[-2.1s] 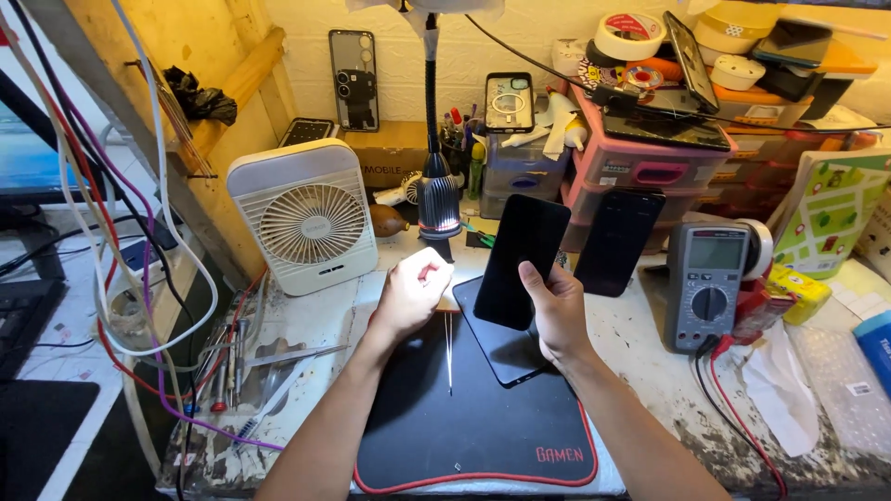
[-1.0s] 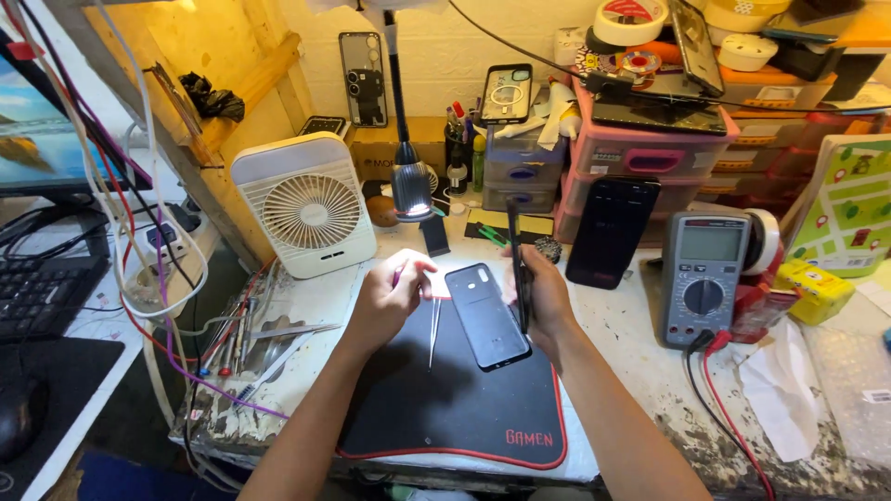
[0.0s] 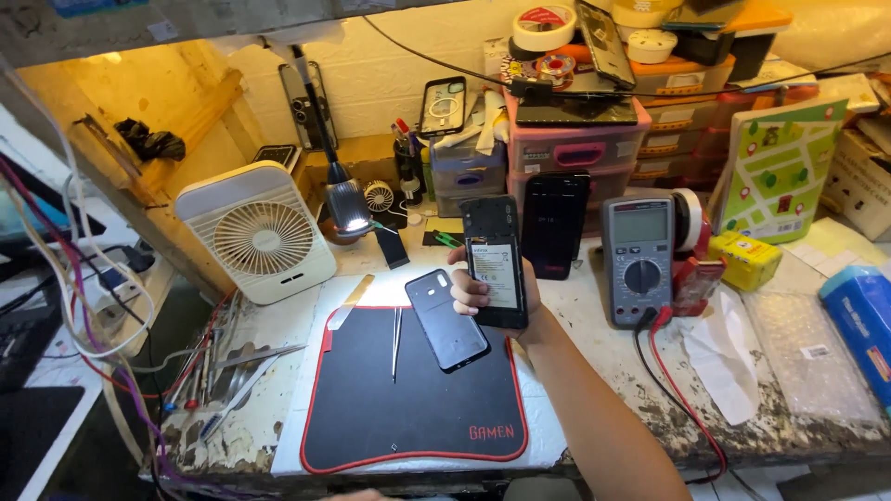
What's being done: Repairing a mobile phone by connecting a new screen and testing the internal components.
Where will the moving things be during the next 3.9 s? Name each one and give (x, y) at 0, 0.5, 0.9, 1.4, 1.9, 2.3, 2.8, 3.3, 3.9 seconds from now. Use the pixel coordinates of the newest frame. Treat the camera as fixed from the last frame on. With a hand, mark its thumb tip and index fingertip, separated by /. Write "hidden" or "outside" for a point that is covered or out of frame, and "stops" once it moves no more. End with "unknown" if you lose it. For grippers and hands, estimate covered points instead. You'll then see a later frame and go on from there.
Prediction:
black smartphone with exposed battery: (496, 262) (484, 272) (447, 283) (412, 270) (429, 257) (437, 241) (432, 253) (417, 258) (455, 252)
dark blue phone back cover: (447, 320) (447, 320) (447, 320) (447, 320) (447, 320) (447, 320) (415, 280) (398, 285) (407, 283)
black motherboard cover plate: (489, 218) (470, 230) (436, 241) (397, 231) (417, 212) (429, 198) (422, 215) (407, 218) (446, 212)
left hand: outside/(403, 496) (454, 244)/(451, 253) (427, 245)/(442, 263) (383, 243)/(396, 239) (389, 238)/(424, 246) (407, 292)/(400, 292) (403, 253)/(389, 233) (404, 247)/(421, 240) (393, 240)/(415, 235)
right hand: (498, 244)/(447, 256) (496, 254)/(441, 264) (432, 267)/(411, 284) (433, 258)/(402, 281) (451, 277)/(421, 283) (444, 260)/(424, 260) (440, 263)/(428, 276) (431, 270)/(412, 276) (484, 230)/(432, 248)

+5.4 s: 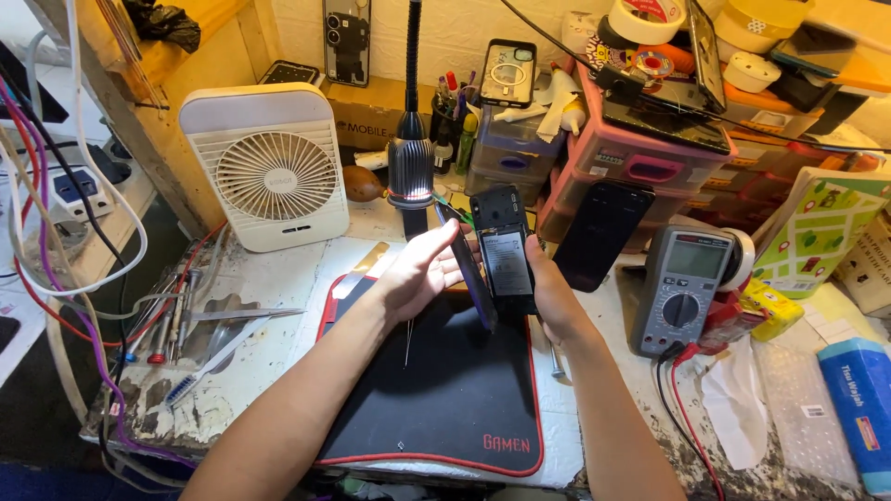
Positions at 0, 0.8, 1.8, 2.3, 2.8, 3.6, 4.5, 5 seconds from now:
dark blue phone back cover: (466, 267) (473, 275) (461, 275) (460, 275) (461, 275) (428, 269) (352, 258) (364, 249)
left hand: (462, 219)/(476, 224) (471, 224)/(480, 231) (458, 220)/(486, 236) (463, 222)/(482, 225) (466, 222)/(477, 224) (431, 205)/(453, 231) (369, 260)/(387, 228) (382, 235)/(402, 225)
right hand: (532, 234)/(491, 247) (513, 234)/(474, 272) (513, 235)/(494, 250) (525, 241)/(495, 256) (506, 235)/(475, 267) (543, 241)/(516, 251) (537, 244)/(516, 254) (527, 247)/(505, 252)

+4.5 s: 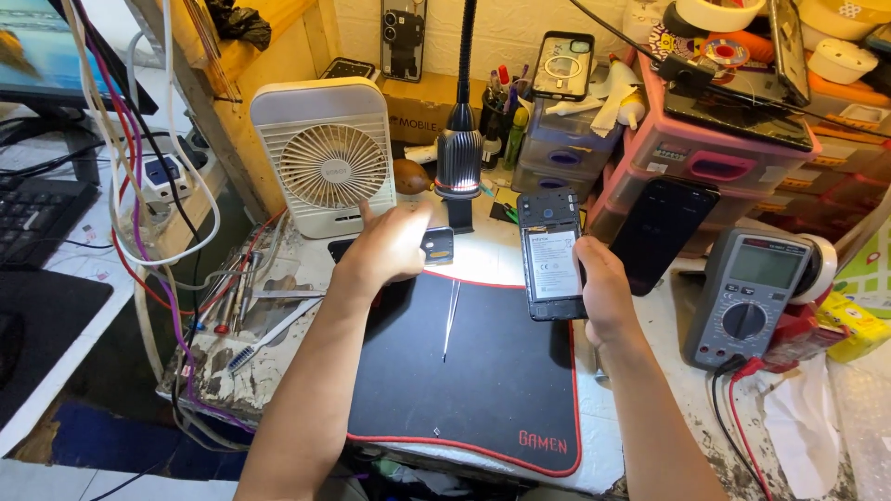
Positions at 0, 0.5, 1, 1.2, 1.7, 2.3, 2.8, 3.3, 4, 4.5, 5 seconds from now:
black smartphone with exposed battery: (551, 256) (544, 259) (515, 250) (514, 258) (511, 283) (506, 283) (510, 281) (513, 284) (476, 257) (451, 288) (449, 292)
black motherboard cover plate: (547, 210) (537, 213) (527, 205) (531, 214) (532, 247) (524, 247) (529, 243) (562, 239) (544, 272) stops
metal tweezers: (451, 317) (451, 317) (451, 317) (451, 317) (451, 317) (451, 317) (451, 317) (451, 317) (451, 317) (439, 340) (472, 298)
left hand: (410, 252)/(429, 221) (423, 228)/(443, 219) (513, 250)/(507, 235) (513, 251)/(511, 241) (512, 278)/(508, 267) (509, 277)/(506, 263) (508, 277)/(505, 266) (510, 279)/(507, 273) (478, 247)/(471, 215) (450, 280)/(474, 262) (438, 278)/(463, 260)
right hand: (579, 243)/(557, 252) (569, 245)/(545, 250) (528, 260)/(526, 232) (549, 254)/(535, 267) (541, 272)/(543, 232) (537, 272)/(525, 227) (543, 272)/(532, 222) (579, 259)/(581, 209) (567, 278)/(555, 258) (456, 329)/(456, 323) (463, 309)/(471, 296)

